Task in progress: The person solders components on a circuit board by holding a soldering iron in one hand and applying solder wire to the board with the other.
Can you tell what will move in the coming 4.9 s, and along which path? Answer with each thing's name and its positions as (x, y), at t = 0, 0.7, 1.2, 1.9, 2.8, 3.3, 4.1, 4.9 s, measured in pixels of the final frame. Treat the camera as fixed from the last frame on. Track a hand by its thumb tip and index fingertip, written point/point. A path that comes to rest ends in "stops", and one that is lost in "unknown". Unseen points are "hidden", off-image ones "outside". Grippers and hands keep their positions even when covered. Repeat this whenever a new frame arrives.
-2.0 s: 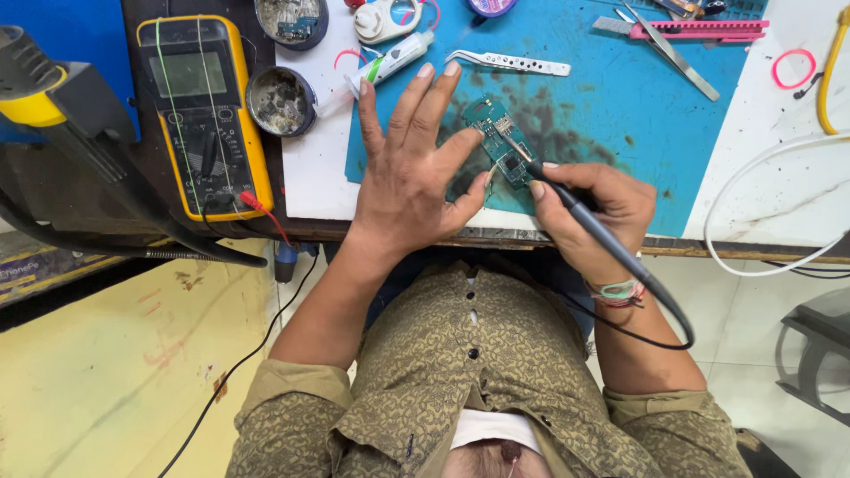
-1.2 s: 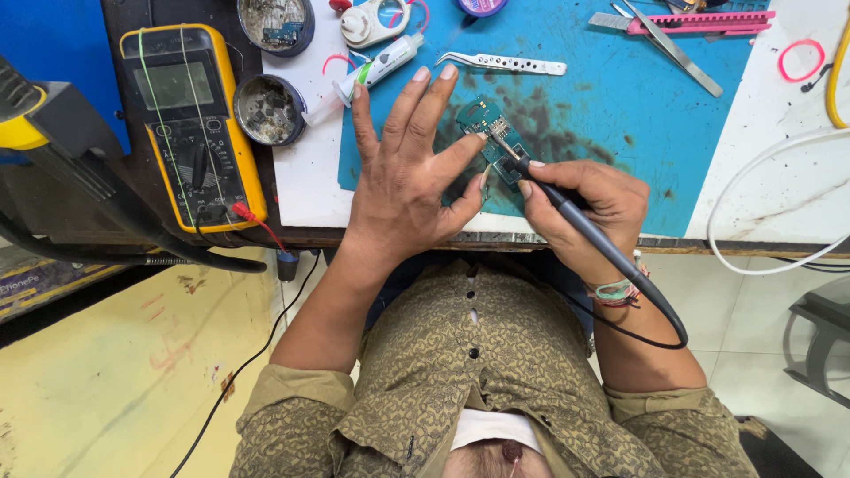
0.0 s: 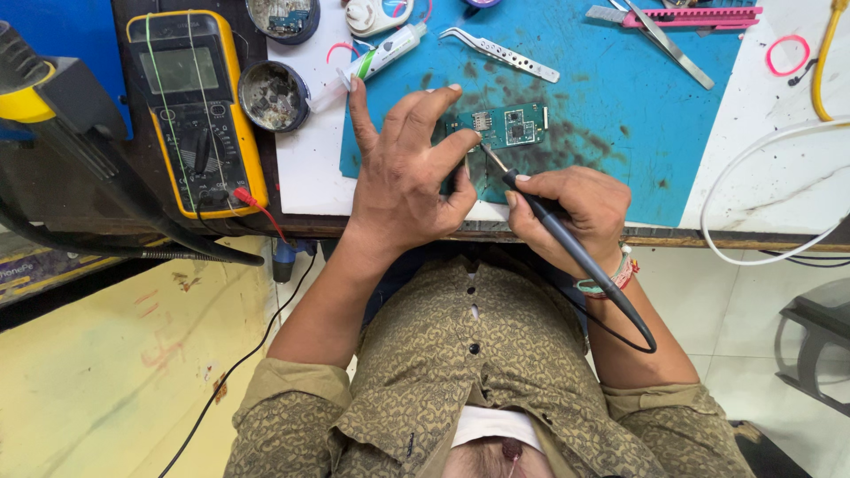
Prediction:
soldering iron with dark grey handle: (563, 238) (562, 238) (563, 238) (564, 236) (566, 238) (566, 237) (567, 236) (590, 224)
right hand: (512, 194)/(525, 182) (513, 194)/(524, 183) (512, 195)/(525, 183) (515, 191)/(528, 181) (517, 192)/(529, 182) (518, 192)/(530, 180) (519, 191)/(529, 179) (555, 176)/(561, 158)

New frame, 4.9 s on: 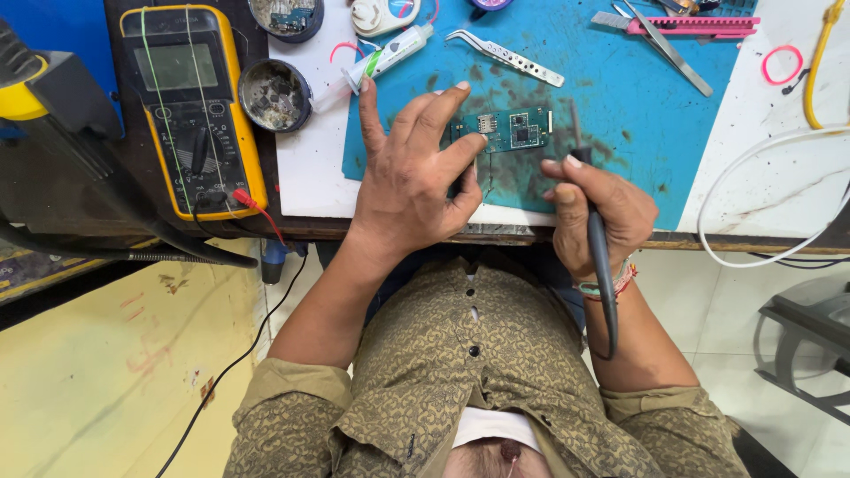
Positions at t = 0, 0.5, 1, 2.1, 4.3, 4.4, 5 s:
soldering iron with dark grey handle: (596, 228) (580, 230) (585, 244) (586, 237) hidden (704, 32) (614, 206)
small green circuit board: (502, 130) (498, 131) (505, 148) (507, 148) (502, 148) (501, 147) (508, 138)
left hand: (475, 172)/(474, 141) (476, 174)/(468, 117) (470, 173)/(494, 120) (473, 169)/(474, 146) (475, 168)/(469, 146) (474, 165)/(468, 145) (485, 177)/(479, 156)
right hand: (562, 180)/(568, 162) (545, 180)/(558, 167) (539, 198)/(550, 192) (537, 189)/(549, 181) unknown

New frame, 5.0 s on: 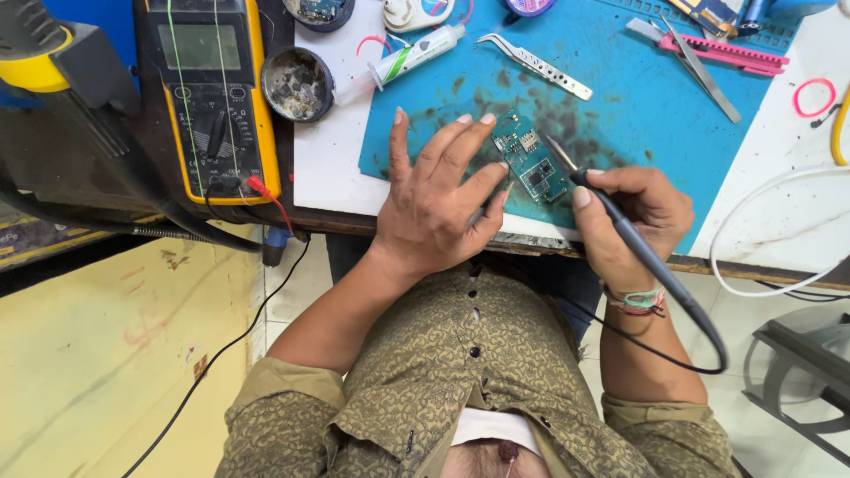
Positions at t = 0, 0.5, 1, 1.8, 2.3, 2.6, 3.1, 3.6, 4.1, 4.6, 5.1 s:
soldering iron with dark grey handle: (628, 235) (620, 247) stops
right hand: (583, 185)/(597, 179) (562, 198)/(574, 191) (560, 199)/(572, 192) stops

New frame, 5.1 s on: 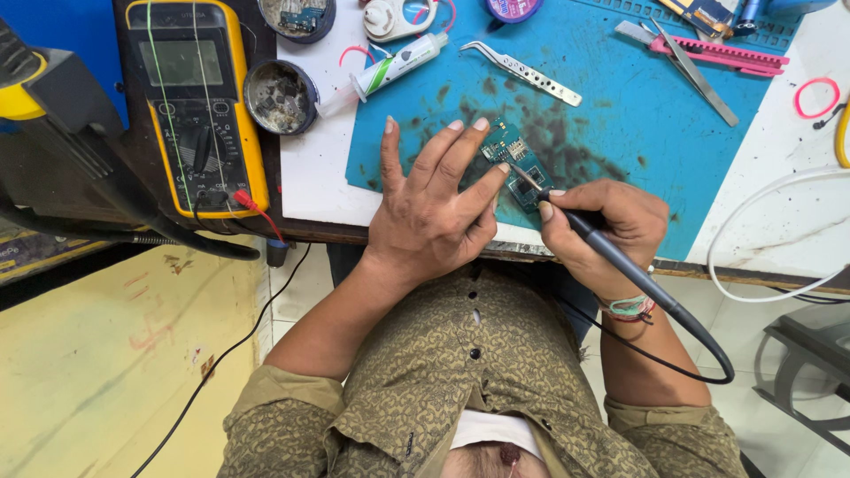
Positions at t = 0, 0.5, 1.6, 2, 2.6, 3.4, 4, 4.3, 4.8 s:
soldering iron with dark grey handle: (607, 248) (606, 249) (608, 248) (626, 255) (628, 252) (618, 248) (597, 261) stops
small green circuit board: (517, 163) (517, 162) (518, 164) (519, 167) (509, 167) (501, 162) (500, 156) stops
left hand: (492, 202)/(502, 170) (492, 203)/(502, 168) (493, 204)/(503, 169) (492, 204)/(498, 161) (496, 191)/(480, 142) (521, 196)/(489, 101) (512, 208)/(495, 172) stops
right hand: (547, 204)/(559, 197) (548, 203)/(559, 197) (548, 202)/(558, 193) (581, 199)/(593, 195) (595, 196)/(611, 189) (585, 190)/(605, 181) (546, 208)/(562, 203) stops

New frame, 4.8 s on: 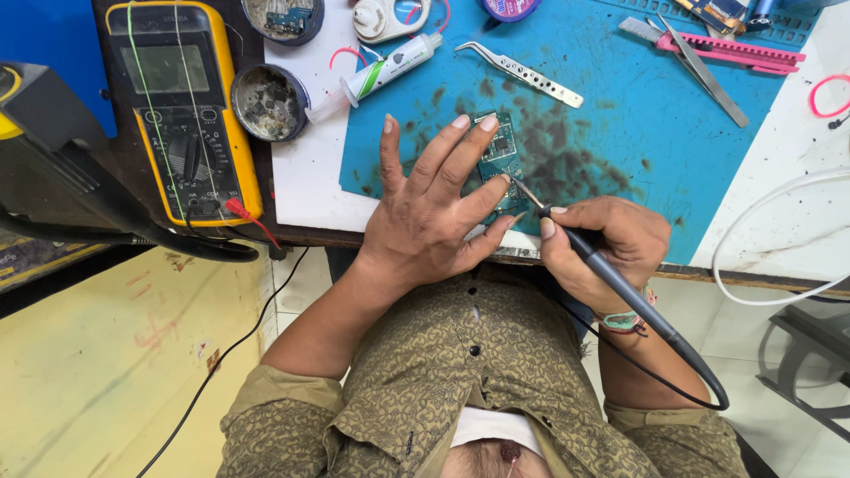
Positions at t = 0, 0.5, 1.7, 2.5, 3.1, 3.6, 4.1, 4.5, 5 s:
right hand: (548, 220)/(564, 215) (552, 216)/(564, 210) (554, 215)/(565, 210) (554, 214)/(563, 210) (552, 215)/(563, 209) (553, 216)/(562, 212) (558, 213)/(570, 211) (565, 207)/(578, 204) (557, 220)/(571, 218)

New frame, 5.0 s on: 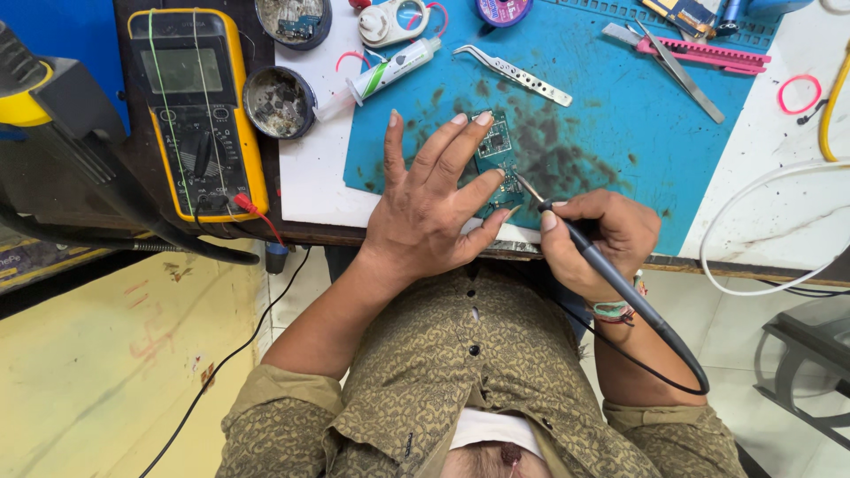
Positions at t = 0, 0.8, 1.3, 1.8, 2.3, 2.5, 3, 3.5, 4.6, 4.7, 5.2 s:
soldering iron with dark grey handle: (604, 267) (603, 254) (602, 254) (604, 254) (610, 253) (622, 241) (656, 131) outside (588, 272) stops
right hand: (551, 211)/(564, 209) (546, 206)/(557, 204) (547, 208)/(558, 204) (548, 205)/(559, 201) (557, 200)/(568, 196) (584, 186)/(590, 167) unknown

